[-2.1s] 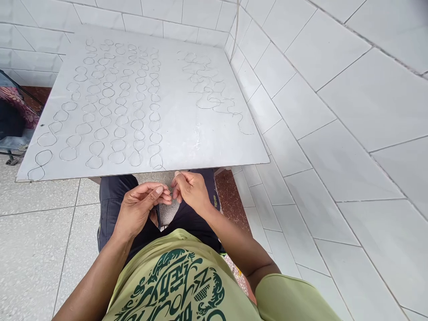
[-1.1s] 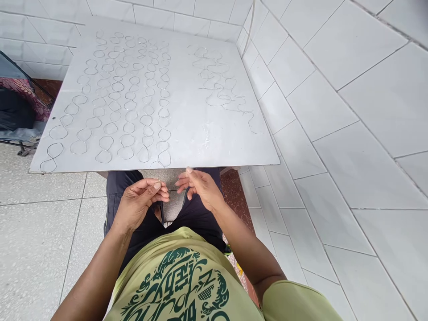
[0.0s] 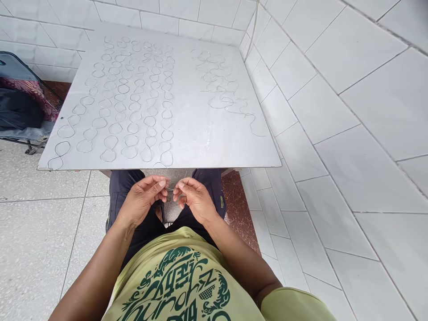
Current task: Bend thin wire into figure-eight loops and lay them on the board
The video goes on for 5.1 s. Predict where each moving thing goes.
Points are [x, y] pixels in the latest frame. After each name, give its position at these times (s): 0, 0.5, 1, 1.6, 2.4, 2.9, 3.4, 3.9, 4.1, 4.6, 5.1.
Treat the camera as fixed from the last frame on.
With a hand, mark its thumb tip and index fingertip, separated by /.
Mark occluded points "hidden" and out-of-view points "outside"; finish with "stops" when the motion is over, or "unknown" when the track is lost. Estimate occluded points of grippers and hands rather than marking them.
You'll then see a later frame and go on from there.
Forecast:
thin wire piece: [171, 189] [164, 185] [164, 190] [163, 189] [163, 194] [166, 193] [162, 192] [166, 189] stops
left hand: [166, 183]/[169, 181] [158, 175]/[163, 178] [156, 180]/[162, 179] [150, 191]/[156, 179] [155, 192]/[158, 192] [157, 188]/[158, 190] [159, 191]/[162, 195] [160, 192]/[161, 183] [151, 195]/[159, 181] [153, 193]/[155, 193] [157, 192]/[159, 181]
right hand: [180, 184]/[179, 189] [174, 190]/[167, 188] [171, 192]/[167, 192] [173, 199]/[165, 184] [171, 204]/[161, 194] [187, 191]/[185, 185] [171, 201]/[164, 193] [174, 194]/[170, 188] stops

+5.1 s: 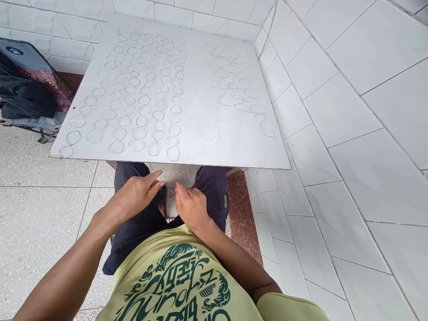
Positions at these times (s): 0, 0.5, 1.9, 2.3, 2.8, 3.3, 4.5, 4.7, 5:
thin wire piece: [170, 185] [172, 190] [196, 157] [211, 144] [189, 155] [203, 180] [211, 153] [214, 147] [216, 144]
left hand: [161, 186]/[163, 175] [161, 174]/[163, 176] [147, 166]/[149, 164] [151, 175]/[151, 173] [192, 161]/[193, 161] [198, 186]/[197, 196] [210, 155]/[208, 160] [212, 150]/[209, 156] [216, 147]/[215, 152]
right hand: [177, 191]/[174, 184] [192, 190]/[193, 179] [216, 166]/[209, 177] [228, 154]/[219, 165] [205, 167]/[197, 177] [206, 167]/[197, 163] [222, 161]/[213, 170] [228, 154]/[220, 165] [228, 150]/[221, 162]

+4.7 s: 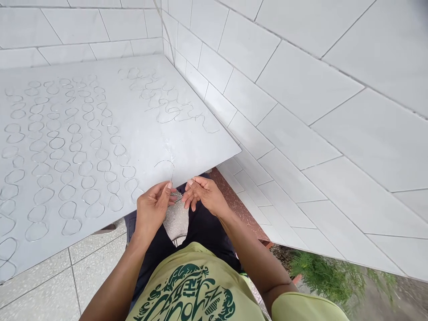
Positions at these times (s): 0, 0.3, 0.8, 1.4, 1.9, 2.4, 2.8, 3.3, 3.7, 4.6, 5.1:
thin wire piece: [173, 180] [174, 177] [163, 174] [168, 168] [190, 141] [192, 128] [196, 132] stops
thin wire piece: [135, 190] [135, 190] [135, 190] [135, 190] [135, 190] [135, 190] [135, 190] [143, 195] [155, 208] [153, 216] [155, 213]
left hand: [173, 184]/[175, 185] [174, 180]/[178, 181] [166, 175]/[167, 172] [164, 166]/[168, 161] [182, 189]/[183, 184] [171, 207]/[170, 203] [154, 212]/[160, 215] [143, 204]/[152, 209] [151, 219]/[152, 230] [132, 202]/[134, 216] [133, 206]/[142, 219]
right hand: [188, 181]/[187, 191] [186, 177]/[187, 188] [184, 174]/[184, 185] [190, 161]/[189, 171] [202, 137]/[203, 147] [198, 123]/[199, 128] [205, 130]/[206, 135] [159, 183]/[160, 190] [155, 191]/[151, 189] [160, 209]/[155, 212] [163, 195]/[165, 199]

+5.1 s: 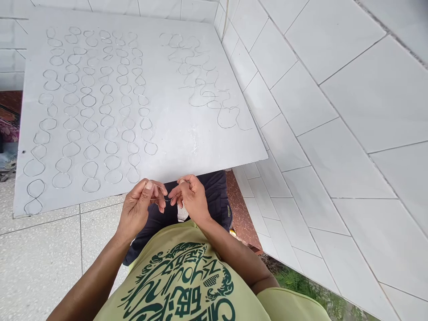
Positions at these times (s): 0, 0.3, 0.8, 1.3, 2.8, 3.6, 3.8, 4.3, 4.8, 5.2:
thin wire piece: [167, 193] [165, 194] [162, 197] [162, 200] [157, 195] [164, 201] [167, 198] [169, 199] [169, 198] [173, 198]
left hand: [152, 183]/[157, 196] [147, 176]/[151, 190] [152, 172]/[154, 187] [156, 177]/[159, 193] [154, 170]/[149, 191] [158, 181]/[166, 193] [172, 199]/[174, 203] [177, 205]/[179, 204] [173, 203]/[175, 205] [167, 196]/[169, 191]
right hand: [179, 179]/[179, 183] [184, 181]/[176, 188] [177, 192]/[170, 198] [172, 198]/[167, 201] [177, 192]/[170, 197] [167, 190]/[171, 190] [169, 188]/[172, 188] [169, 190]/[173, 191] [172, 186]/[172, 187] [174, 185]/[171, 188]

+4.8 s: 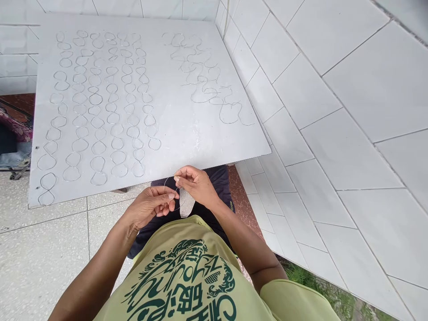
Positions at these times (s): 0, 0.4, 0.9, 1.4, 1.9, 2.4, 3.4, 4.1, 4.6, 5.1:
thin wire piece: [173, 189] [176, 189] [171, 181] [168, 180] [167, 181] [172, 181] [194, 156] [205, 116] [208, 115] [208, 115]
thin wire piece: [153, 137] [153, 137] [153, 137] [153, 137] [153, 137] [153, 137] [153, 137] [153, 137] [153, 137] [155, 148]
left hand: [176, 195]/[178, 197] [170, 188]/[173, 184] [167, 181]/[169, 182] [160, 176]/[163, 175] [158, 170]/[160, 171] [163, 165]/[163, 167] [175, 178]/[175, 178] [174, 197]/[174, 193] [175, 198]/[177, 197] [175, 201]/[178, 199]
right hand: [175, 179]/[175, 180] [177, 178]/[174, 182] [178, 184]/[173, 185] [172, 188]/[168, 194] [172, 194]/[171, 184] [187, 188]/[180, 195] [207, 156]/[199, 164] [208, 109]/[207, 113] [214, 117]/[212, 120] [158, 155]/[157, 156]

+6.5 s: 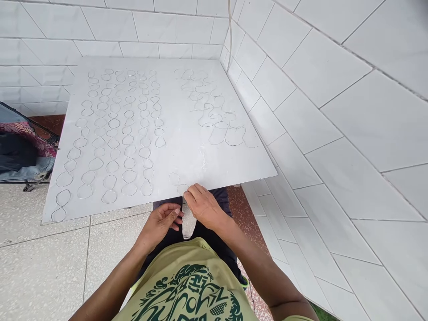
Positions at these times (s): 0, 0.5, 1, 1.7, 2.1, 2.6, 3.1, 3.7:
thin wire piece: [180, 183] [172, 196] [180, 198] [179, 201] [177, 198] [181, 201] [176, 198] [173, 204]
left hand: [181, 208]/[181, 208] [177, 202]/[183, 196] [180, 206]/[185, 204] [177, 206]/[183, 207] [175, 204]/[181, 204] [181, 213]/[188, 210] [174, 206]/[181, 204] [169, 200]/[173, 193]
right hand: [189, 198]/[187, 202] [184, 212]/[181, 216] [185, 206]/[185, 208] [190, 192]/[190, 199] [190, 193]/[188, 203] [190, 194]/[186, 205] [182, 201]/[181, 215] [185, 202]/[184, 214]

